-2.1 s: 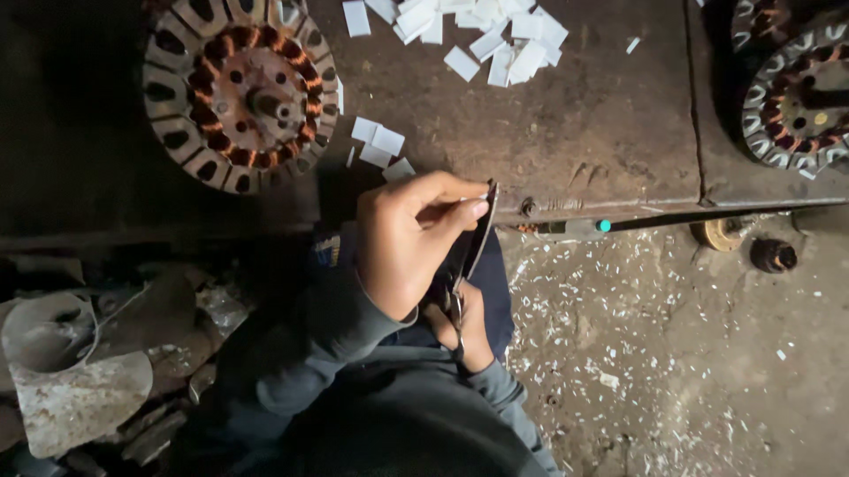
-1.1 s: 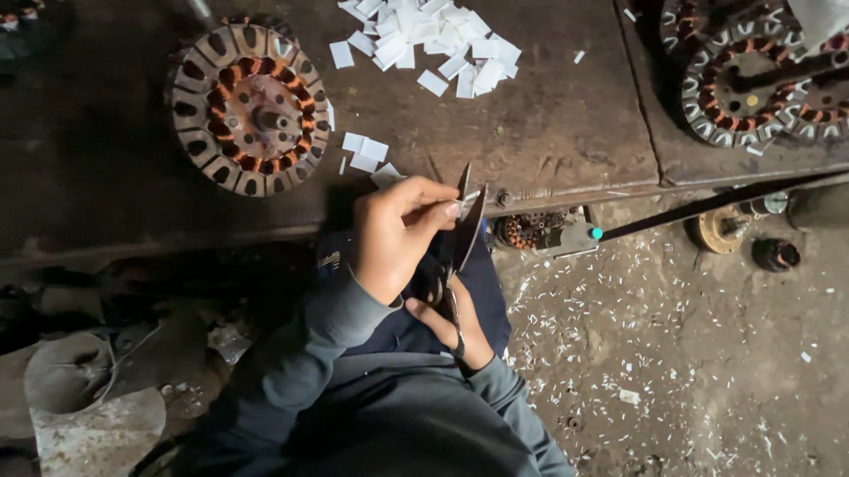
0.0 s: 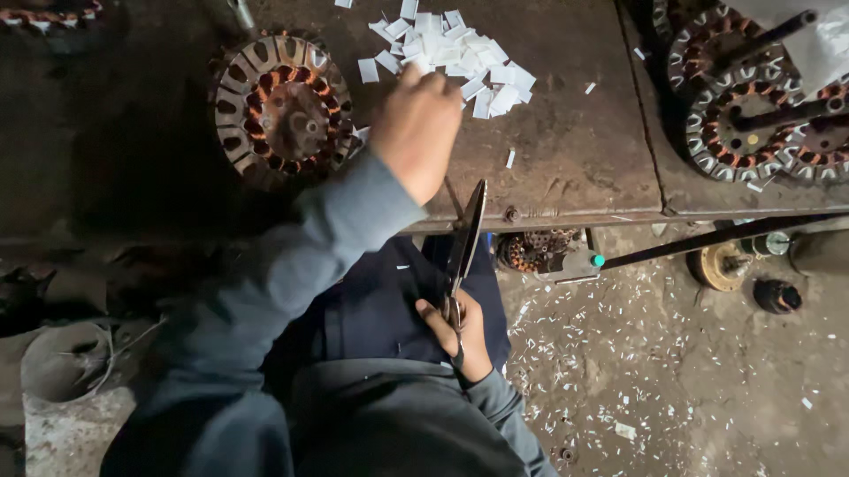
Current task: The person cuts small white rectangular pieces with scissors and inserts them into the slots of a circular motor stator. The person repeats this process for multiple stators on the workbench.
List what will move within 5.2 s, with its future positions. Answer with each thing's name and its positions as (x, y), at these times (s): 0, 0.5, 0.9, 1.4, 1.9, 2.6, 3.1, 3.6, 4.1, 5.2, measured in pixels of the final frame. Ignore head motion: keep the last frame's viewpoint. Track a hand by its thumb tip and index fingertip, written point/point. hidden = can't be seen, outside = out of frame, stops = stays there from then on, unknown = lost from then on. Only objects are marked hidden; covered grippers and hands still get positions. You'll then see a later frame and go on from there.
metal scissors: (455, 281) (458, 278) (457, 291) (457, 297) (454, 298) (467, 281) (469, 280) (470, 285) (466, 295) (429, 323)
small white insulation piece: hidden hidden (465, 208) (463, 204) (456, 207) hidden hidden hidden (404, 192) (404, 192)
small white insulation piece: hidden hidden hidden hidden hidden hidden hidden (507, 135) (475, 217) (380, 248)
left hand: (442, 107)/(445, 89) (452, 214)/(476, 181) (459, 211)/(462, 199) (455, 211)/(456, 201) (453, 215)/(454, 203) (494, 116)/(499, 100) (497, 98)/(502, 94) (498, 137)/(500, 135) (468, 220)/(467, 207) (367, 258)/(358, 235)
right hand: (420, 303)/(437, 314) (429, 313)/(435, 303) (420, 319)/(428, 300) (422, 325)/(432, 309) (424, 313)/(427, 316) (427, 305)/(442, 314) (430, 303)/(445, 318) (434, 312)/(442, 303) (427, 322)/(430, 296) (449, 351)/(464, 328)

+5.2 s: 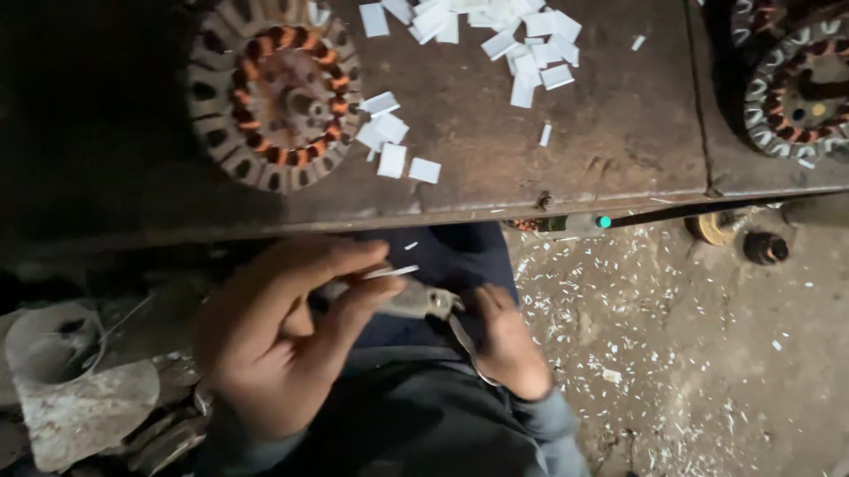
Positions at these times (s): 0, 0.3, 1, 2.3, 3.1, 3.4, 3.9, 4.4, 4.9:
metal scissors: (431, 302) (423, 323) (414, 332) stops
round stator with copper windings: (275, 90) (275, 90) (275, 90) (211, 140) (250, 126) (253, 122) (235, 112) stops
small white insulation piece: (424, 170) (424, 170) (424, 170) (424, 170) (424, 170) (416, 193) (411, 225) (396, 241) (354, 240)
small white insulation piece: (394, 272) (413, 273) (380, 260) (180, 87) hidden hidden hidden hidden hidden
left hand: (378, 284)/(365, 256) (407, 280)/(413, 257) (354, 275)/(348, 276) (199, 145)/(125, 78) (212, 93)/(159, 92) (203, 81)/(151, 56) (354, 267)/(335, 249) (378, 264)/(384, 238) (353, 260)/(335, 264)
right hand: (454, 332)/(470, 308) (466, 350)/(469, 310) (406, 270)/(402, 252) (206, 118)/(170, 30) (426, 226)/(428, 186) (433, 209)/(439, 188) (433, 253)/(420, 229) (412, 255)/(405, 234) (362, 253)/(354, 241)

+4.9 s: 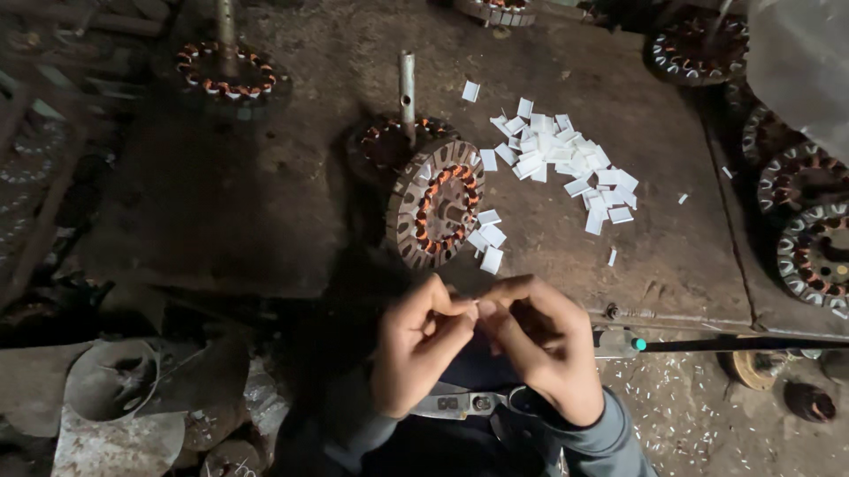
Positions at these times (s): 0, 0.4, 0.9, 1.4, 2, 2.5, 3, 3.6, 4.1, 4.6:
round stator with copper windings: (436, 203) (441, 210) (437, 224) (440, 220) (442, 217) (443, 206) (443, 206) (448, 223) (435, 219) (434, 224)
small white insulation piece: (487, 216) (487, 216) (487, 216) (487, 216) (500, 241) (511, 261) (504, 283) (473, 171) (462, 170) hidden
small white insulation piece: (475, 303) (464, 197) (452, 170) hidden hidden hidden hidden hidden hidden hidden
left hand: (474, 318)/(461, 318) (423, 220)/(418, 195) (446, 195)/(430, 170) (447, 174)/(428, 160) (459, 165)/(434, 142) (511, 282)/(508, 266) (505, 290)/(490, 294) (445, 171)/(437, 139) (459, 182)/(433, 156) (462, 168)/(429, 155)
right hand: (485, 312)/(480, 302) (482, 216)/(484, 207) (464, 178)/(469, 148) (453, 172)/(455, 156) (501, 239)/(498, 223) (537, 278)/(535, 269) (522, 289)/(518, 275) (481, 185)/(485, 176) (477, 173)/(474, 146) (459, 173)/(462, 164)

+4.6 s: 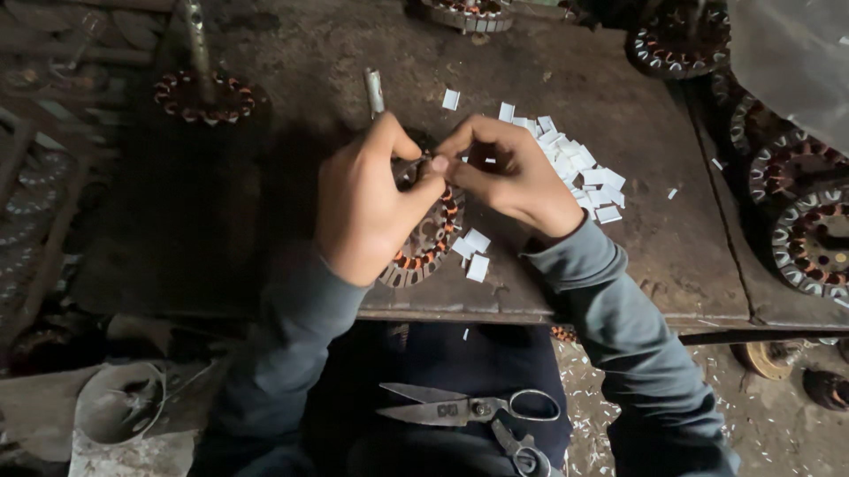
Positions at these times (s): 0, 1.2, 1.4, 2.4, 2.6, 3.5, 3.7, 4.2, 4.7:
round stator with copper windings: (419, 223) (420, 220) (420, 220) (420, 220) (420, 220) (402, 239) (402, 238) (406, 236) (430, 217)
small white insulation piece: hidden (495, 244) (492, 239) (493, 279) (482, 288) (400, 212) hidden hidden hidden
left hand: (441, 164)/(407, 154) (481, 297)/(476, 275) (487, 284)/(481, 262) (488, 294)/(485, 274) (475, 304)/(475, 297) (375, 260)/(349, 224) (387, 256)/(365, 219) (404, 228)/(386, 219) (412, 232)/(377, 211)
right hand: (440, 170)/(443, 161) (513, 245)/(513, 235) (510, 244)/(510, 236) (509, 298)/(505, 280) (497, 300)/(492, 293) (421, 228)/(418, 214) (418, 233)/(408, 214) (405, 220)/(390, 185) (508, 236)/(516, 212)

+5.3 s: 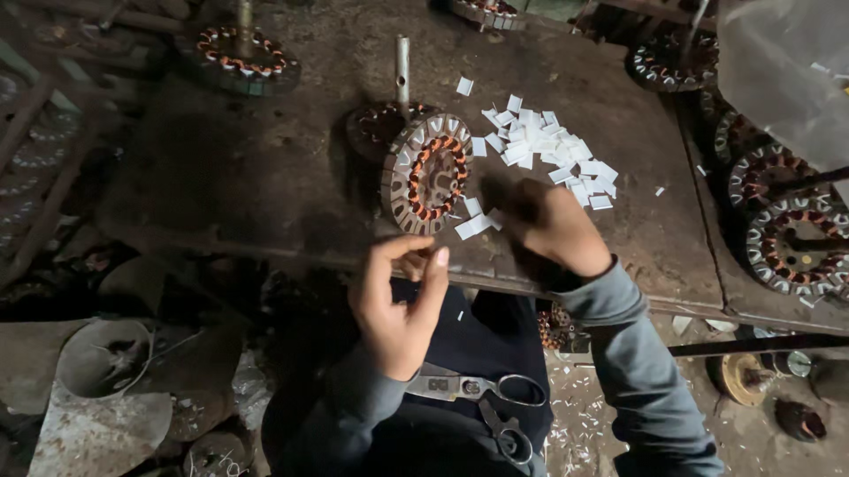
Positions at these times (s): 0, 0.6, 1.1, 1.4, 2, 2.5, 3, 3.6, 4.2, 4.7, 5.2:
round stator with copper windings: (427, 174) (427, 174) (427, 174) (427, 174) (427, 174) (427, 174) (417, 181) (405, 197) (414, 185) (426, 175) (418, 180)
small white insulation piece: hidden hidden hidden (507, 244) (490, 273) (437, 283) (417, 250) (388, 202) hidden hidden hidden
left hand: (443, 254)/(427, 241) (462, 259)/(453, 241) (471, 265)/(464, 246) (483, 273)/(476, 252) (487, 281)/(479, 277) (432, 278)/(415, 281) (394, 232)/(377, 199) (404, 215)/(380, 204) (400, 203)/(386, 187) (402, 190)/(388, 187) (460, 279)/(451, 255)
right hand: (499, 217)/(509, 207) (503, 228)/(508, 212) (498, 235)/(493, 210) (521, 260)/(521, 239) (504, 282)/(504, 270) (441, 300)/(443, 276) (416, 220)/(402, 199) (411, 199)/(379, 161) (445, 194)/(440, 165) (484, 252)/(484, 226) (479, 276)/(476, 266)

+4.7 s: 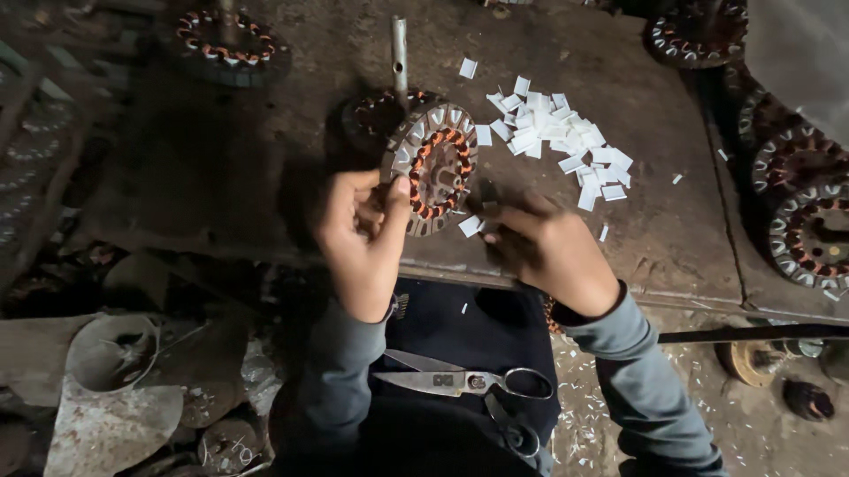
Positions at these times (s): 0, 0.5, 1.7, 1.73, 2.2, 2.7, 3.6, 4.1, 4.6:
round stator with copper windings: (431, 168) (422, 176) (422, 176) (422, 176) (420, 174) (422, 185) (429, 177) (435, 167) (437, 172)
small white insulation piece: hidden (468, 260) (429, 283) (425, 281) (413, 243) (399, 199) hidden hidden hidden
small white insulation piece: hidden (484, 215) (484, 215) (484, 215) hidden hidden hidden hidden (480, 277)
left hand: (406, 185)/(391, 181) (469, 279)/(459, 253) (421, 278)/(398, 283) (418, 275)/(398, 278) (399, 247)/(381, 209) (416, 223)/(386, 211) (408, 242)/(369, 216) (414, 212)/(393, 193) (475, 294)/(475, 278)
right hand: (494, 247)/(494, 220) (488, 274)/(486, 264) (435, 304)/(430, 278) (431, 298)/(425, 275) (414, 248)/(399, 223) (462, 236)/(440, 194) (497, 293)/(511, 263) (524, 295)/(526, 285) (499, 292)/(495, 281)

